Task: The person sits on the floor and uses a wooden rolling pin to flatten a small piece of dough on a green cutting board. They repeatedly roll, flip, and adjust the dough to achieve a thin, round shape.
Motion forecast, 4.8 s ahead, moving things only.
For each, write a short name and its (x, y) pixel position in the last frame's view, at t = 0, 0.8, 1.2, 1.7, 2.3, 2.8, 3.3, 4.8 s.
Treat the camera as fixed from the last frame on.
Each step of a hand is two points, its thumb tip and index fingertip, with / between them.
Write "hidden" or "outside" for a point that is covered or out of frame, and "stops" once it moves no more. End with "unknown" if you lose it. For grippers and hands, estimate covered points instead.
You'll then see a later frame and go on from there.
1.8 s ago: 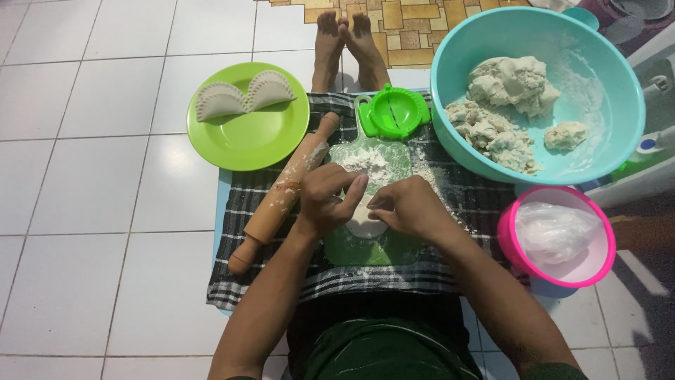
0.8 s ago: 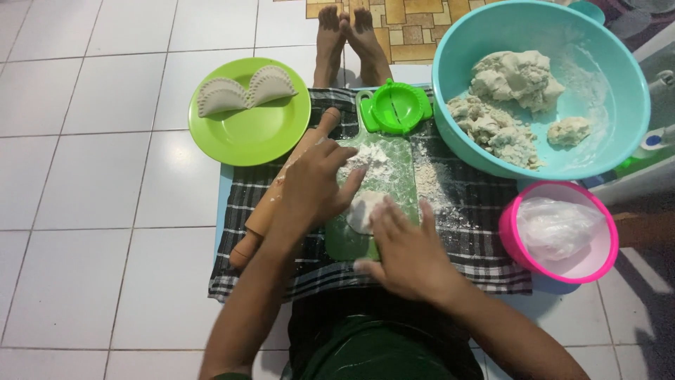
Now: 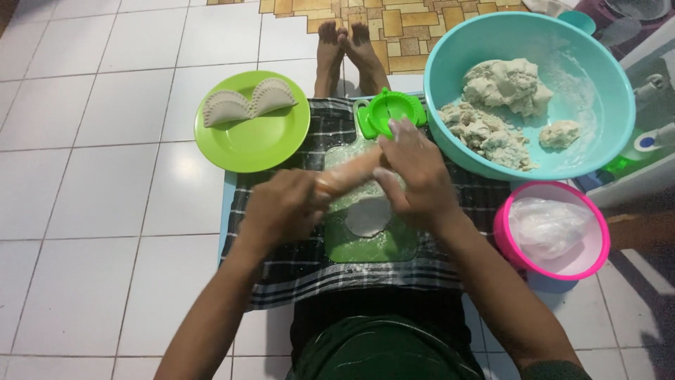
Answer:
wooden rolling pin: (337, 180) (358, 194) (358, 194) (359, 195) stops
left hand: (318, 213)/(313, 186) (353, 212)/(349, 185) (349, 209)/(348, 186) (351, 199)/(348, 186) (351, 194)/(348, 189) (348, 194)/(353, 187) (352, 198)/(354, 188) (353, 191)/(349, 189)
right hand: (373, 172)/(377, 139) (377, 165)/(393, 143) (376, 166)/(389, 145) (374, 163)/(389, 146) (374, 166)/(388, 146) (374, 183)/(374, 155) (365, 187)/(380, 155) (360, 194)/(376, 163)

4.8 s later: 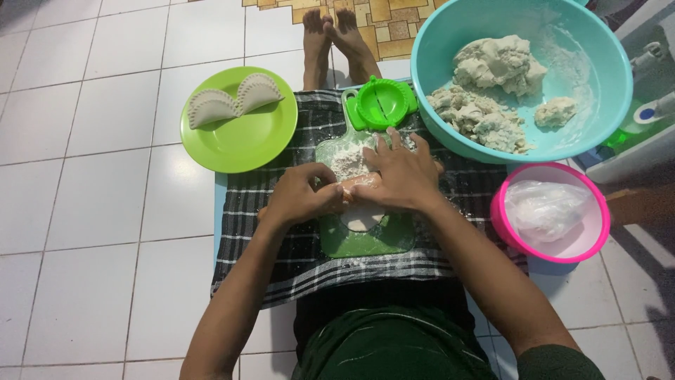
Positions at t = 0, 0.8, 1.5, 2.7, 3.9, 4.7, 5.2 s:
wooden rolling pin: (351, 190) (351, 192) (354, 208) (353, 206) (355, 191) (359, 185) (366, 218)
small flat round of dough: (362, 216) (362, 216) (362, 216) (362, 216) (362, 216) (369, 209) (371, 203)
left hand: (340, 185)/(337, 183) (344, 187)/(338, 185) (347, 221)/(333, 216) (345, 217)/(330, 216) (343, 189)/(332, 192) (346, 176)/(327, 162) (373, 239)/(334, 196)
right hand: (348, 187)/(364, 154) (355, 177)/(362, 145) (345, 178)/(359, 196) (378, 171)/(387, 153) (367, 158)/(376, 135) (375, 152)/(388, 121) (393, 210)/(405, 170)

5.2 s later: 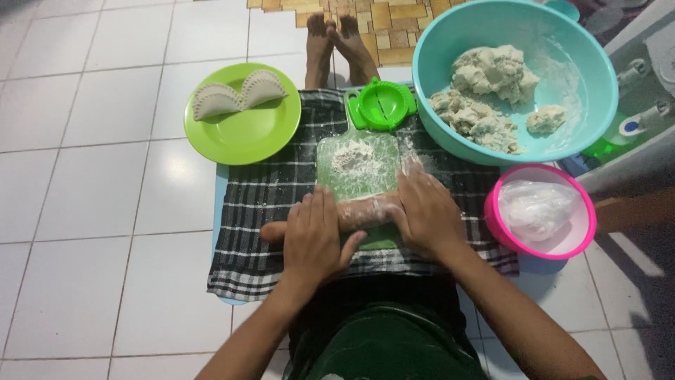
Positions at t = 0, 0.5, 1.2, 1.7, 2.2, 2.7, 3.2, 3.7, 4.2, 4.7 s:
small flat round of dough: (363, 198) (365, 197) (359, 199) (356, 203) (353, 208) (356, 202) (358, 201) (357, 200) (358, 201) (362, 228)
left hand: (364, 234)/(328, 191) (358, 226)/(325, 190) (351, 228)/(322, 191) (350, 236)/(326, 203) (351, 236)/(328, 203) (354, 209)/(352, 202) (353, 199)/(350, 205) (354, 189)/(349, 201) (349, 198)/(348, 198) (340, 212)/(335, 199)
right hand: (384, 208)/(397, 169) (385, 208)/(401, 173) (372, 206)/(378, 189) (347, 200)/(361, 210) (354, 204)/(354, 209) (362, 204)/(358, 204) (362, 200)/(360, 203) (365, 193)/(367, 197) (368, 195)/(365, 190) (374, 189)/(380, 163)

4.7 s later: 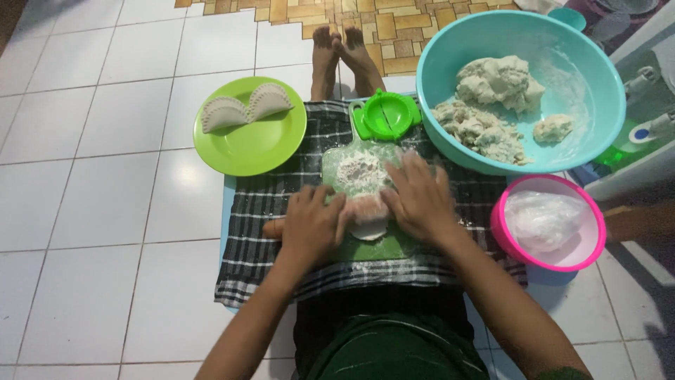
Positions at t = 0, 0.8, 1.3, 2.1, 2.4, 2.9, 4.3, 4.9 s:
wooden rolling pin: (359, 210) (360, 218) (354, 197) (359, 228) (358, 222) (359, 199) (306, 169) (306, 168)
small flat round of dough: (368, 227) (368, 203) (366, 209) (364, 212) (362, 204) (369, 226) (367, 215) (367, 215)
left hand: (346, 211)/(341, 198) (360, 234)/(332, 196) (347, 195)/(325, 170) (357, 245)/(337, 210) (358, 237)/(338, 204) (360, 210)/(349, 187) (286, 155)/(327, 162) (288, 156)/(327, 162)
right hand: (380, 188)/(385, 161) (389, 213)/(397, 179) (377, 171)/(391, 146) (368, 211)/(367, 208) (365, 190)/(369, 193) (384, 225)/(387, 222) (381, 178)/(385, 178) (391, 208)/(378, 208)

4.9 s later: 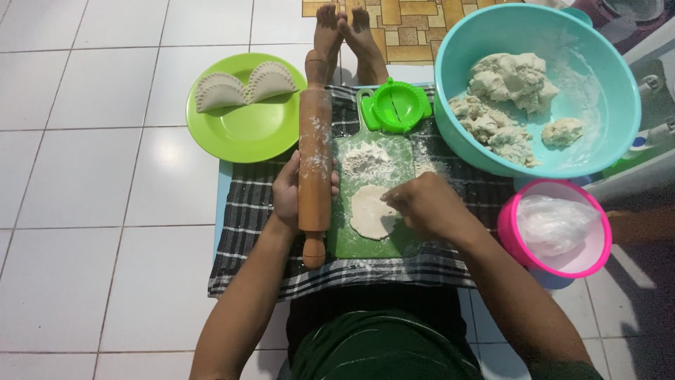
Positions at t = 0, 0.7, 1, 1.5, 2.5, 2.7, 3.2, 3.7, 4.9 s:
wooden rolling pin: (315, 160) (318, 164) (318, 162) (318, 163) (356, 182) (358, 181) (365, 224) (359, 193) (356, 183)
left hand: (298, 146)/(338, 156) (302, 150)/(341, 160) (301, 150)/(340, 161) (302, 149)/(340, 159) (361, 200)/(343, 182) (359, 201)/(346, 180) (371, 251)/(335, 210) (354, 180)/(327, 160) (348, 176)/(325, 146)
right hand: (399, 206)/(386, 205) (342, 252)/(355, 213) (376, 244)/(367, 233) (369, 209)/(360, 192) (385, 155)/(392, 146) (373, 160)/(389, 136) (402, 230)/(411, 197) (387, 164)/(403, 140) (376, 149)/(391, 114)

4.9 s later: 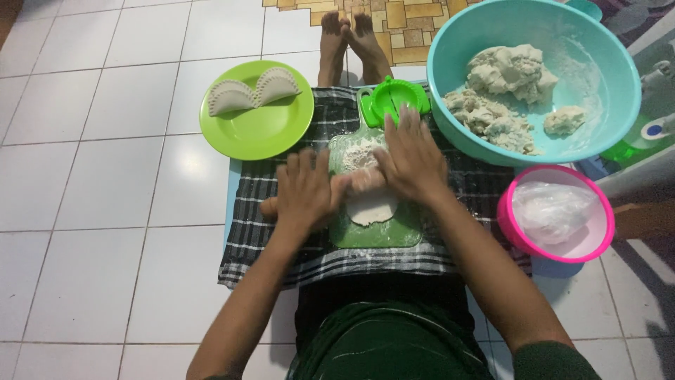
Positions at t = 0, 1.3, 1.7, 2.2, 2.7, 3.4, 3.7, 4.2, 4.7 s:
wooden rolling pin: (354, 184) (363, 226) (361, 216) (359, 220) (360, 221) (358, 197) stops
left hand: (345, 177)/(324, 149) (373, 258)/(341, 214) (361, 236)/(341, 205) (359, 239)/(348, 209) (358, 240)/(347, 208) (351, 201)/(345, 189) stops
right hand: (373, 149)/(387, 114) (401, 211)/(413, 173) (397, 198)/(401, 179) (371, 188)/(373, 192) (380, 195)/(379, 190) (392, 210)/(386, 199) (380, 199)/(385, 199) (383, 200)/(382, 200) (385, 206)/(385, 210)

